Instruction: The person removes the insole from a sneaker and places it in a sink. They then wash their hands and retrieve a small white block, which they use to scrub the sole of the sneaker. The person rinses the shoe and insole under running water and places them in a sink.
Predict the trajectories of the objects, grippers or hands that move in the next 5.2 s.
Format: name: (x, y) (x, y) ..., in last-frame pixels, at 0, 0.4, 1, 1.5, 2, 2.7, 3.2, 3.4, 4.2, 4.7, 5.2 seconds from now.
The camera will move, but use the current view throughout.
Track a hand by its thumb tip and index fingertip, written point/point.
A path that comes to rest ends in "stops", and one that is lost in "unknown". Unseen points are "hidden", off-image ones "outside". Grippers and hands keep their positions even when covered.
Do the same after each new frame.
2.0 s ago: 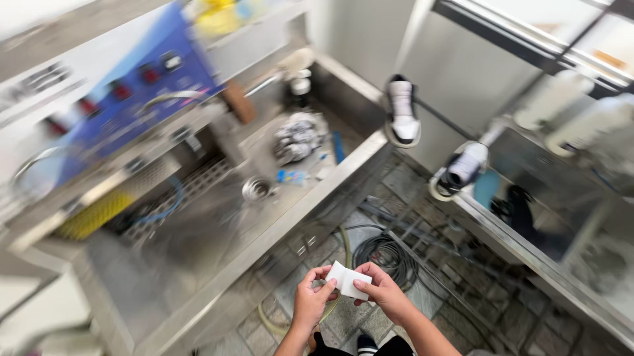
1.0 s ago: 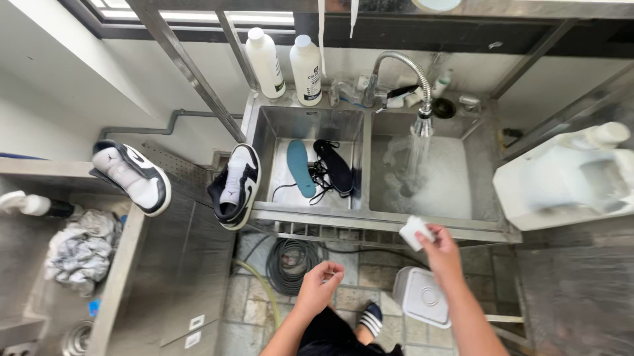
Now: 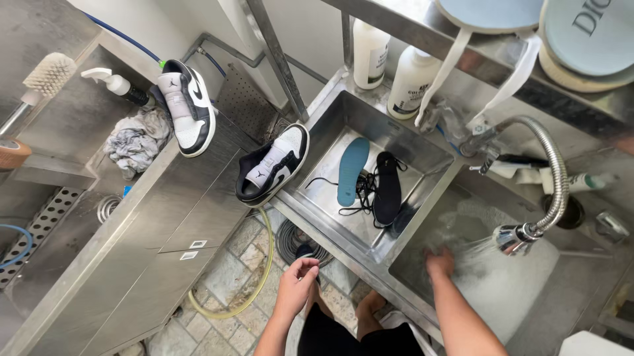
black and white sneaker: (272, 165) (272, 165) (272, 165) (272, 165) (272, 165) (272, 165) (272, 165) (272, 165) (283, 171) (379, 220) (455, 281)
left hand: (315, 267)/(316, 262) (323, 261)/(323, 255) (323, 246)/(324, 241) (310, 242)/(313, 238) (312, 243)/(313, 239) (320, 236)/(324, 231) (308, 238)/(311, 233) (292, 230)/(293, 224) (263, 185)/(255, 177) (339, 226)/(347, 225) (400, 212)/(403, 210)
right hand: (422, 239)/(443, 235) (406, 251)/(418, 236) (412, 252)/(417, 234) (429, 234)/(443, 213) (410, 232)/(412, 225) (447, 271)/(459, 270) (456, 176)/(485, 161) (485, 168)/(519, 159) (456, 170)/(473, 162) (369, 255)/(399, 226) (487, 305)/(470, 295)

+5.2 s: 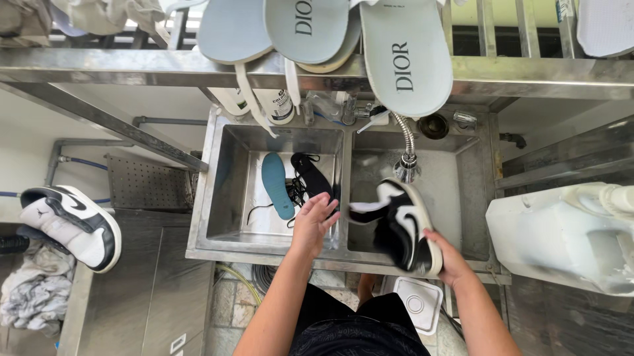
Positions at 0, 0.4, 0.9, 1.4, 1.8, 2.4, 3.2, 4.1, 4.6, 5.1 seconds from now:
black and white sneaker: (403, 226) (425, 208) (420, 198) (422, 200) (428, 198) (427, 198) (424, 199) (433, 192) (415, 183) (415, 183)
left hand: (323, 200)/(326, 197) (288, 247)/(288, 243) (288, 260)/(289, 255) (304, 247)/(305, 243) (301, 251)/(301, 248) (306, 248)/(307, 244) (314, 243)/(315, 240) (299, 246)/(300, 242) (137, 250)/(142, 249) (85, 259)/(89, 253)
right hand: (427, 230)/(415, 231) (425, 212)/(438, 199) (413, 207)/(431, 191) (417, 208)/(429, 198) (425, 208)/(444, 200) (425, 208)/(431, 202) (424, 208)/(435, 198) (425, 223)/(440, 190) (393, 218)/(407, 193) (350, 228)/(355, 216)

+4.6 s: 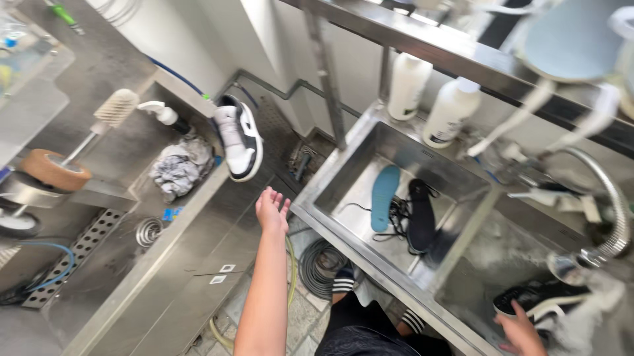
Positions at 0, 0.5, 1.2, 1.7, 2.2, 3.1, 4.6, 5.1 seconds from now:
black and white sneaker: (238, 137) (240, 148) (447, 308) (541, 344) (489, 299) (515, 307) (501, 304) (490, 305)
left hand: (270, 189)/(270, 191) (236, 174)/(238, 171) (419, 296)/(415, 254) (490, 329)/(488, 313) (418, 281)/(416, 270) (390, 280)/(389, 271) (383, 275)/(383, 267) (367, 279)/(368, 272)
right hand: (498, 309)/(528, 295) (452, 288)/(462, 280) (467, 331)/(445, 320) outside/(554, 350) (496, 345)/(507, 295) (499, 332)/(521, 298) (529, 311)/(533, 314) (519, 261)/(531, 256)

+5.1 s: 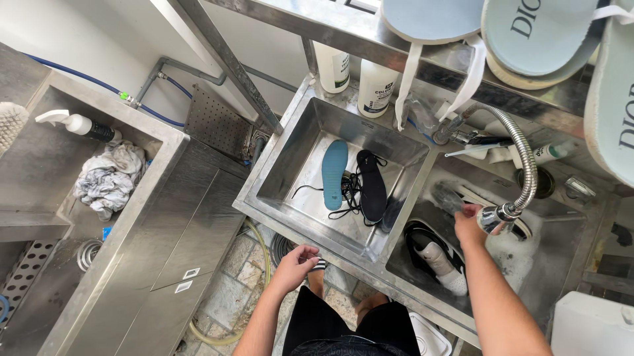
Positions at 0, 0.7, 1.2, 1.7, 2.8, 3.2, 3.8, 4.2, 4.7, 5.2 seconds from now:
small clear packet of white powder: (449, 199) (364, 174) hidden hidden (355, 164) stops
teal insole: (334, 174) (334, 174) (334, 174) (315, 175) (306, 157) (311, 151) (299, 161) (327, 188) (383, 232) (582, 289)
black insole: (371, 185) (371, 185) (367, 178) (336, 179) (321, 184) (304, 177) (317, 156) (372, 187) (407, 243) (558, 276)
black shoelaces: (350, 192) (350, 192) (350, 192) (334, 201) (307, 190) (306, 196) (307, 155) (357, 176) (399, 213) hidden
left hand: (317, 260)/(318, 252) (285, 220)/(287, 217) (219, 231)/(221, 228) (207, 242)/(210, 238) (211, 243)/(214, 239) (215, 245)/(218, 241) (227, 206)/(231, 202) (332, 206)/(335, 193) (386, 228)/(381, 226) (440, 243)/(442, 236)
right hand: (455, 209)/(465, 202) (344, 183)/(343, 177) (328, 186)/(361, 166) (301, 188)/(325, 176) (304, 180)/(321, 173) (286, 180)/(298, 167) (299, 167)/(303, 158) (341, 203)/(345, 186) (392, 256)/(399, 242) (532, 284)/(553, 276)

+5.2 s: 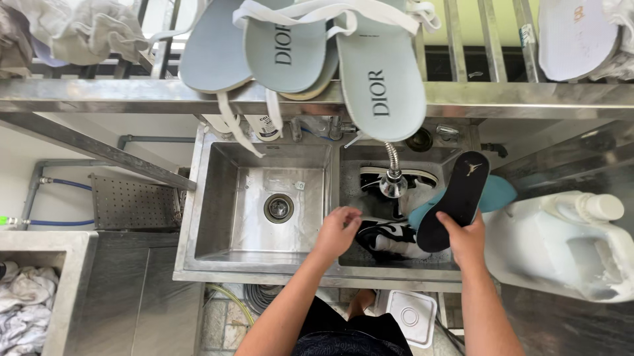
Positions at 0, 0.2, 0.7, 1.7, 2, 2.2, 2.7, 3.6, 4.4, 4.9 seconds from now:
black and white sneaker: (400, 183) (400, 183) (400, 183) (400, 183) (400, 183) (400, 183) (400, 183) (386, 179) (366, 195) (351, 202)
black and white sneaker: (391, 240) (391, 240) (391, 240) (391, 240) (391, 240) (391, 240) (375, 231) (384, 244) stops
teal insole: (466, 203) (464, 187) (447, 174) (429, 192) (433, 190) (428, 184) (415, 188) stops
black insole: (453, 201) (436, 197) (433, 197) (434, 228) (436, 229) (432, 220) (418, 207) stops
left hand: (359, 219)/(358, 213) (350, 222)/(349, 216) (353, 234)/(351, 229) (374, 239)/(372, 234) (378, 242)/(375, 236) (381, 243)/(378, 236) (324, 253)/(323, 246) (295, 272)/(293, 264) (304, 293)/(302, 285) (301, 294)/(299, 285)
right hand: (438, 216)/(450, 202) (436, 208)/(445, 194) (430, 217)/(431, 188) (412, 223)/(416, 218) (421, 234)/(418, 219) (427, 235)/(423, 215) (368, 234)/(371, 215) (382, 200)/(399, 190) (365, 204)/(367, 188) (378, 207)/(374, 172)

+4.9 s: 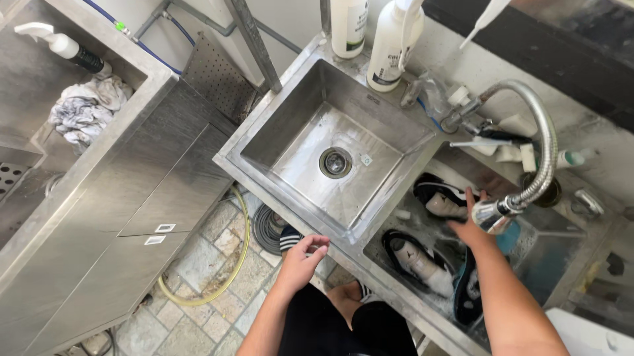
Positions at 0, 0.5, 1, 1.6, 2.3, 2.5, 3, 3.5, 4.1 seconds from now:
black and white sneaker: (449, 200) (457, 180) stops
black and white sneaker: (419, 263) (417, 258) (417, 252) (419, 243) (431, 245) (431, 245) (431, 245) (439, 254) (473, 239)
teal insole: (505, 237) (505, 237) (505, 237) (505, 237) (517, 257) (499, 244) (524, 265) (526, 275) (526, 275)
black insole: (468, 287) (468, 287) (468, 287) (468, 287) (527, 226) (527, 219) (595, 253) outside outside
left hand: (325, 250)/(327, 242) (349, 241)/(352, 234) (337, 235)/(340, 227) (323, 229)/(326, 222) (324, 228)/(326, 221) (332, 230)/(335, 223) (388, 242)/(390, 234) (365, 243)/(366, 236) (455, 235)/(438, 210)
right hand: (446, 224)/(468, 188) (423, 252)/(423, 238) (408, 240)/(427, 234) (423, 235)/(426, 230) (474, 249)/(496, 238) (468, 257)/(472, 242) (467, 274)/(472, 273) (445, 271)/(484, 278) (488, 254)/(509, 261)

